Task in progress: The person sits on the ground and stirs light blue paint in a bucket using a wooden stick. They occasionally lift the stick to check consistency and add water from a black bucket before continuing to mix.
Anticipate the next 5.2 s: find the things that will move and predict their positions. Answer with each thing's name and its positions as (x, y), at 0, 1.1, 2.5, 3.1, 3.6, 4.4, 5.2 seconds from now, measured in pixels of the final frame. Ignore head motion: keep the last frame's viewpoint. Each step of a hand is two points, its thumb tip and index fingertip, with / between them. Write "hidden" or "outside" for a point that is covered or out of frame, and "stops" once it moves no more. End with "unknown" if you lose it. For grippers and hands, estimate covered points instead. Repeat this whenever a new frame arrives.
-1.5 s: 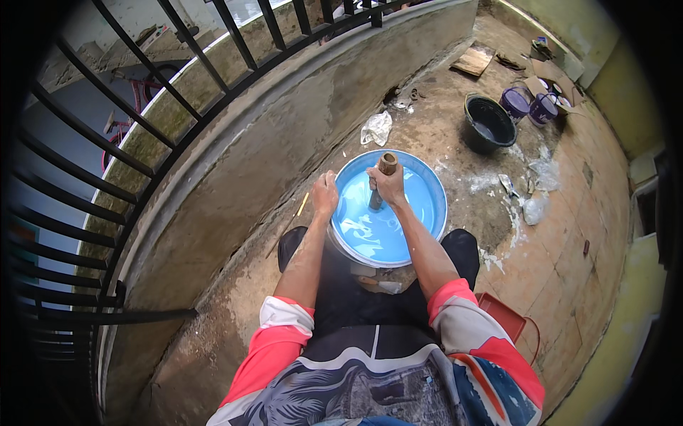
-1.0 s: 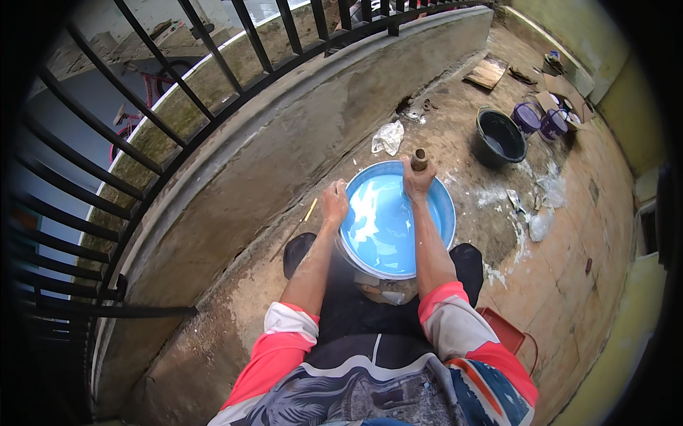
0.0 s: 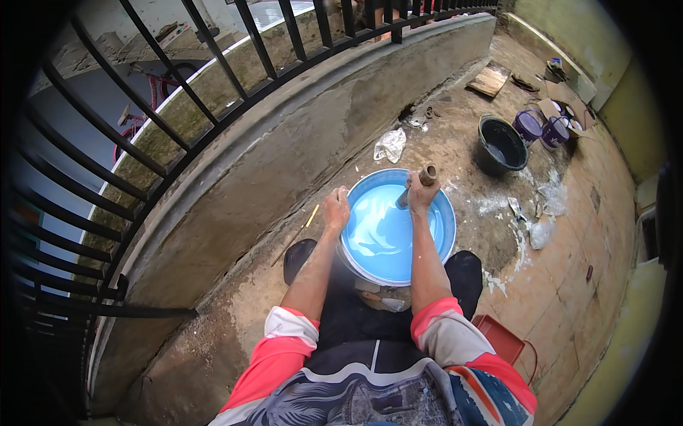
wooden stirring stick: (415, 190) (404, 199) (417, 186) (416, 194) (379, 209) (397, 190) (424, 183)
right hand: (411, 172)/(415, 178) (399, 178)/(404, 182) (405, 163)/(411, 165) (403, 179)/(410, 181) (365, 197)/(373, 199) (390, 170)/(394, 176) (414, 161)/(419, 165)

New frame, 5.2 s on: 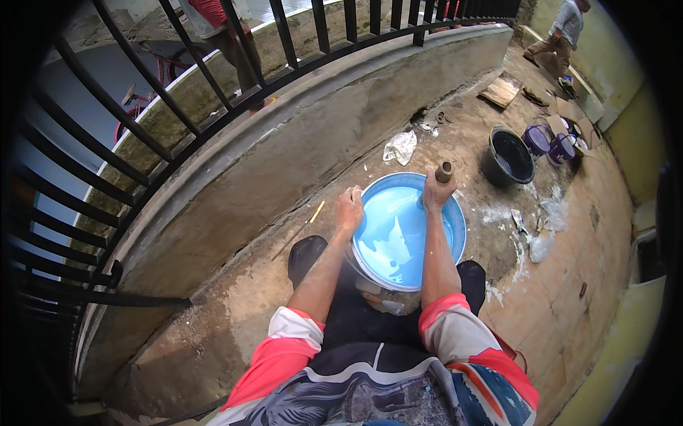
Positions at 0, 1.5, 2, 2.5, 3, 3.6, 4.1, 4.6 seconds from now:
wooden stirring stick: (437, 189) (391, 236) (432, 191) (398, 235) (438, 184) (437, 237) (418, 197) (442, 208)
right hand: (428, 166)/(433, 170) (372, 234)/(382, 236) (423, 172)/(429, 175) (379, 238)/(388, 239) (432, 164)/(435, 168) (423, 228)/(429, 232) (414, 177)/(419, 181) (432, 191)/(437, 195)

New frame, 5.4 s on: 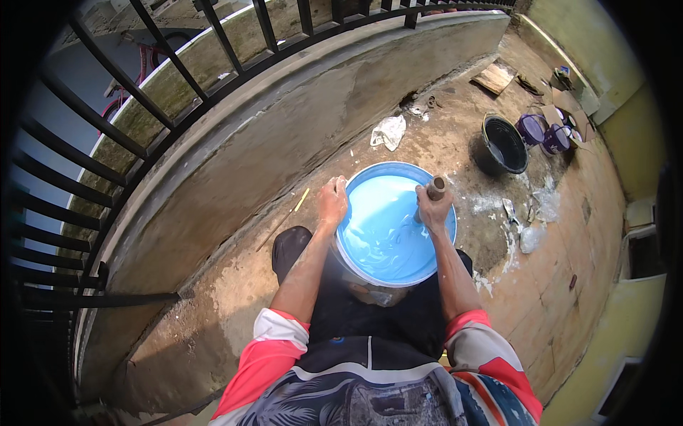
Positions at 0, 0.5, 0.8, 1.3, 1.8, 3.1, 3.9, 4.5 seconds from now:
wooden stirring stick: (430, 200) (377, 218) (421, 198) (406, 212) (400, 186) (370, 178) (429, 213) (384, 170)
right hand: (417, 187)/(422, 190) (363, 210)/(370, 208) (409, 186)/(415, 189) (393, 198)/(399, 200) (389, 175)/(397, 180) (354, 166)/(361, 168) (420, 198)/(428, 198) (371, 157)/(376, 158)

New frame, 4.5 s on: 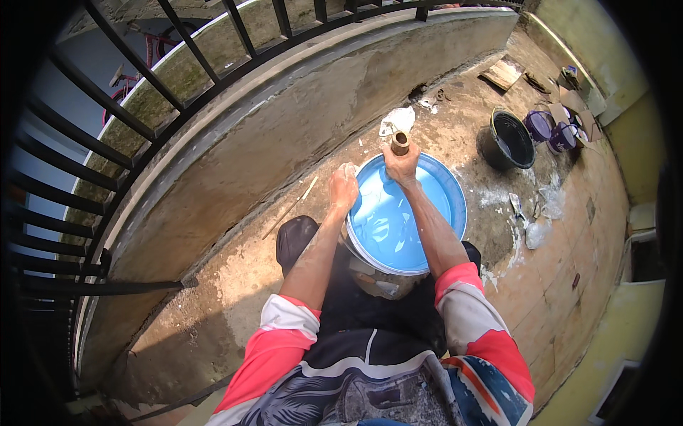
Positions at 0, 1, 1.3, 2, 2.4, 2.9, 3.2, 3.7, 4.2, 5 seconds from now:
wooden stirring stick: (397, 158) (409, 152) (443, 181) (388, 159) (435, 197) (389, 168) (417, 180) (387, 163) (432, 189) (507, 164)
right hand: (384, 144)/(389, 145) (398, 136)/(405, 139) (432, 164)/(439, 168) (373, 139)/(382, 141) (424, 180)/(431, 183) (375, 152)/(383, 155) (406, 168)/(412, 169) (376, 145)/(382, 150) (423, 166)/(428, 170) (584, 119)/(580, 123)

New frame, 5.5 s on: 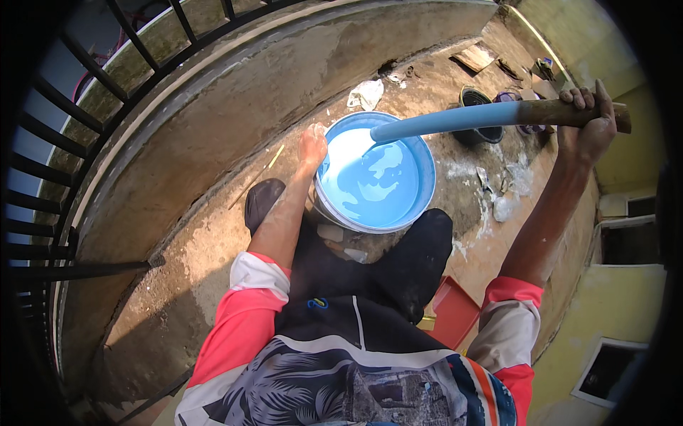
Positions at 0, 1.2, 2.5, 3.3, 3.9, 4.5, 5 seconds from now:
wooden stirring stick: (502, 114) (499, 116) (498, 110) (441, 94) (418, 118) (404, 119) (406, 120)
right hand: (598, 87)/(595, 87) (590, 84)/(587, 86) (592, 74)/(583, 65) outside/(498, 5) (418, 26)/(429, 41) (389, 40)/(402, 54) (398, 48)/(408, 64)

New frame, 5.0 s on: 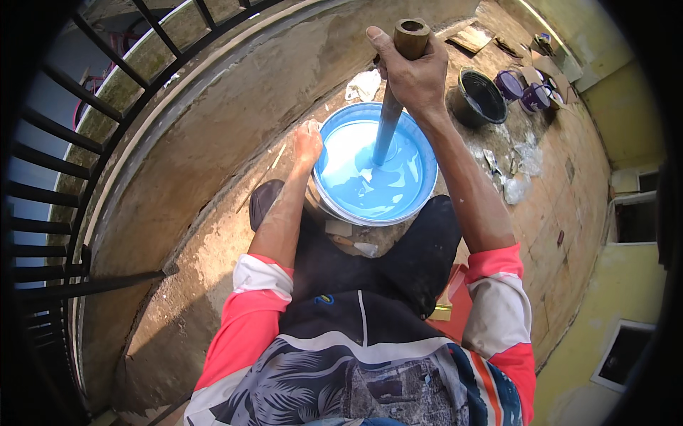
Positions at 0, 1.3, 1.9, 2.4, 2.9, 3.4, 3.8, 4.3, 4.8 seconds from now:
wooden stirring stick: (392, 106) (387, 146) (409, 155) (453, 130) (483, 109) (490, 106) stops
right hand: (373, 33)/(386, 48) (397, 95)/(403, 107) (426, 117)/(431, 126) (538, 73)/(534, 80) (585, 81)/(581, 86) (599, 86)/(595, 98) (597, 87)/(594, 94) (598, 91)/(595, 96) (589, 86)/(585, 94)

